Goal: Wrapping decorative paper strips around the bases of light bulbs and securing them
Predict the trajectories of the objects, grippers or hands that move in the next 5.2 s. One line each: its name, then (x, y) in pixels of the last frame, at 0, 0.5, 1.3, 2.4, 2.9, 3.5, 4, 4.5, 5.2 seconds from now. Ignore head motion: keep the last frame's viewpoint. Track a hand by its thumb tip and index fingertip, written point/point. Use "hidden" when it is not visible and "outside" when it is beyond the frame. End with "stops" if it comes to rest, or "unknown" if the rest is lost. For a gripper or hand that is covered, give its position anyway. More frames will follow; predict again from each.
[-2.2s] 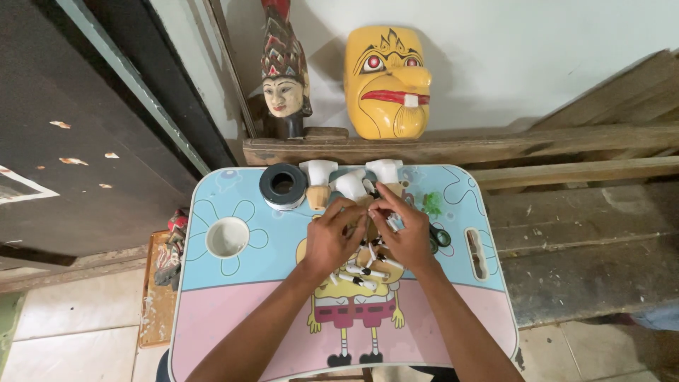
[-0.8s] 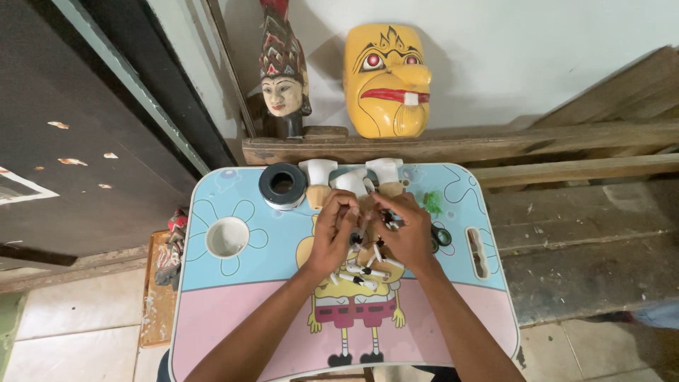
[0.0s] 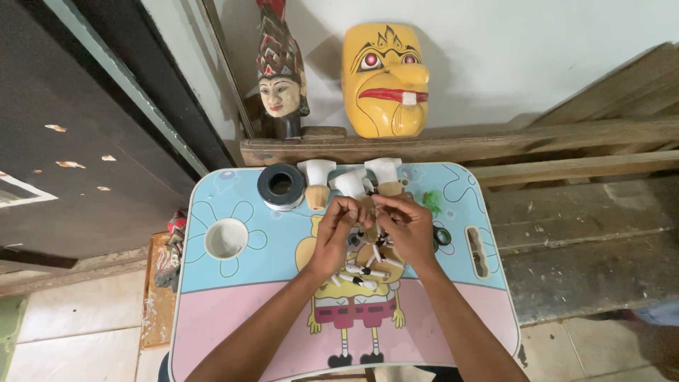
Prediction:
black-handled scissors: (440, 235) (440, 235) (440, 235) (440, 235) (440, 235) (440, 235) (440, 235) (427, 227) (432, 246)
white jointed puppet arm with black bands: (393, 218) (394, 219) (389, 216) (391, 205) (387, 199) (380, 201) (373, 202) stops
left hand: (352, 209)/(359, 215) (350, 209)/(356, 214) (369, 217)/(373, 210) (375, 221)/(371, 208) (376, 222)/(378, 213) (367, 211)/(371, 207) (361, 208)/(361, 208) stops
right hand: (379, 214)/(376, 196) (378, 215)/(374, 197) (375, 213)/(373, 196) (380, 205)/(391, 185) (383, 203)/(387, 188) (382, 202)/(382, 187) (420, 203)/(415, 193) (432, 242)/(428, 215) (423, 241)/(415, 203)

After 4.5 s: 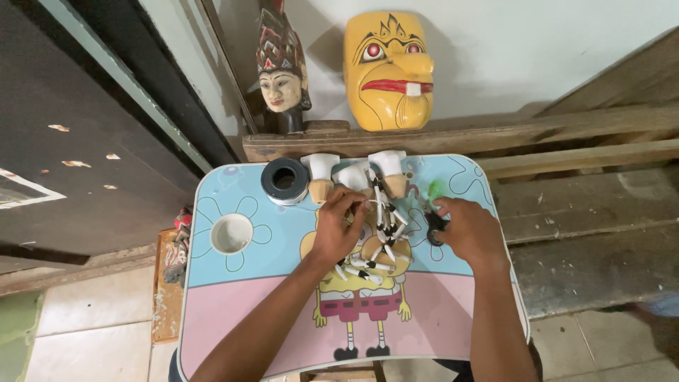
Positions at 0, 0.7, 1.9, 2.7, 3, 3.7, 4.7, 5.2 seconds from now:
black-handled scissors: (433, 221) (437, 240) (405, 243) (383, 235) (382, 234) (376, 228) (381, 230) (387, 228)
right hand: (439, 236)/(435, 208) (429, 234)/(421, 196) (406, 246)/(396, 238) (377, 248)/(372, 234) (374, 246)/(372, 233) (365, 244)/(366, 227) (369, 243)/(368, 224) (377, 243)/(373, 230)

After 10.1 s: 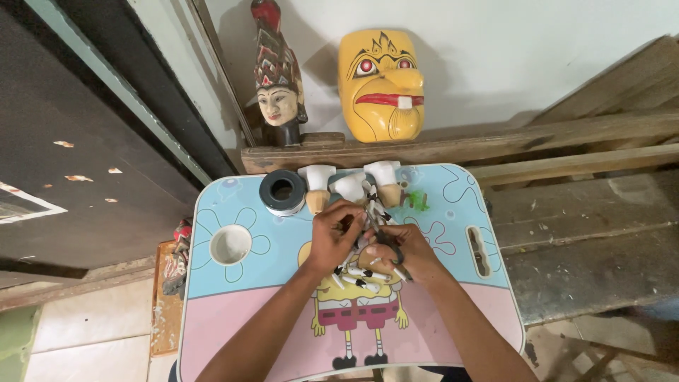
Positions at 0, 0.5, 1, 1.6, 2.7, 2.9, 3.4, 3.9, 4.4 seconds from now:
black-handled scissors: (382, 237) (384, 236) (388, 233) (392, 223) (436, 205) (428, 207) stops
left hand: (361, 213)/(366, 216) (363, 214)/(366, 219) (358, 208)/(361, 210) (391, 255)/(366, 232) (345, 204)/(345, 205) (364, 213)/(350, 199) (366, 235)/(362, 202) (362, 236)/(359, 202) (365, 222)/(356, 197)
right hand: (367, 253)/(364, 238) (371, 250)/(368, 239) (374, 249)/(371, 233) (370, 234)/(398, 210) (440, 215)/(439, 204) (434, 218)/(432, 209) (350, 246)/(355, 230) (363, 234)/(364, 232) (381, 224)/(389, 209)

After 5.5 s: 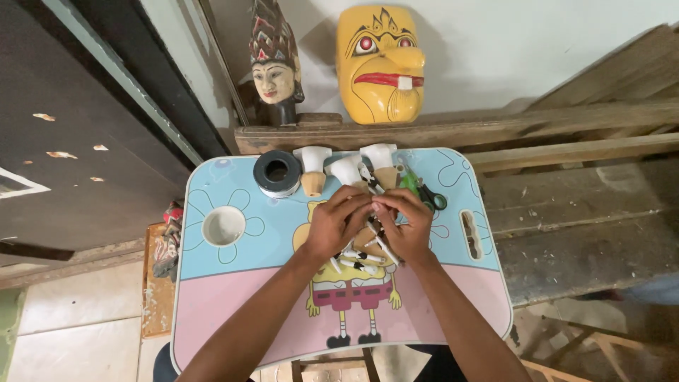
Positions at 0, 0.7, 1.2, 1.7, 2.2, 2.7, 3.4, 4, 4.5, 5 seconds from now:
white jointed puppet arm with black bands: (373, 185) (373, 185) (384, 195) (395, 187) (382, 193) (366, 184) stops
white jointed puppet arm with black bands: hidden hidden hidden hidden (363, 254) (350, 250) (374, 213) (379, 217) stops
left hand: (371, 204)/(378, 200) (360, 205)/(363, 205) (362, 209)/(364, 205) (363, 210)/(366, 204) (365, 206)/(368, 204) (348, 194)/(352, 193) (355, 194)/(358, 194) (361, 203)/(368, 205) (360, 203)/(363, 210) (359, 203)/(362, 211)
right hand: (376, 201)/(372, 197) (388, 202)/(394, 195) (391, 194)/(392, 196) (404, 188)/(400, 186) (394, 194)/(393, 188) (352, 243)/(351, 239) (380, 211)/(377, 202) (373, 208)/(374, 195) (374, 208)/(373, 199) (372, 207)/(369, 199)

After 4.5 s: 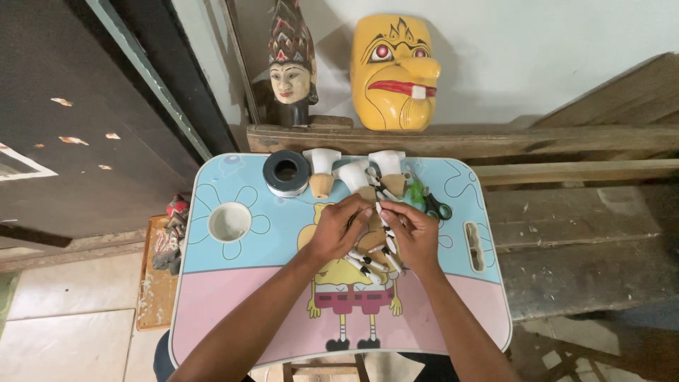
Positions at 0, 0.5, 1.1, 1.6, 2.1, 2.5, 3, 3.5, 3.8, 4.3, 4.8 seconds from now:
left hand: (370, 208)/(373, 215) (369, 207)/(371, 216) (371, 206)/(371, 215) (371, 208)/(376, 213) (369, 204)/(378, 202) stops
right hand: (382, 214)/(382, 205) (381, 212)/(379, 204) (380, 213)/(379, 204) (378, 214)/(377, 203) (381, 212)/(389, 191) (378, 212)/(380, 200) (389, 207)/(386, 204) (396, 208)/(394, 205) (398, 206)/(397, 203) (392, 209)/(396, 202) (387, 209)/(399, 191)

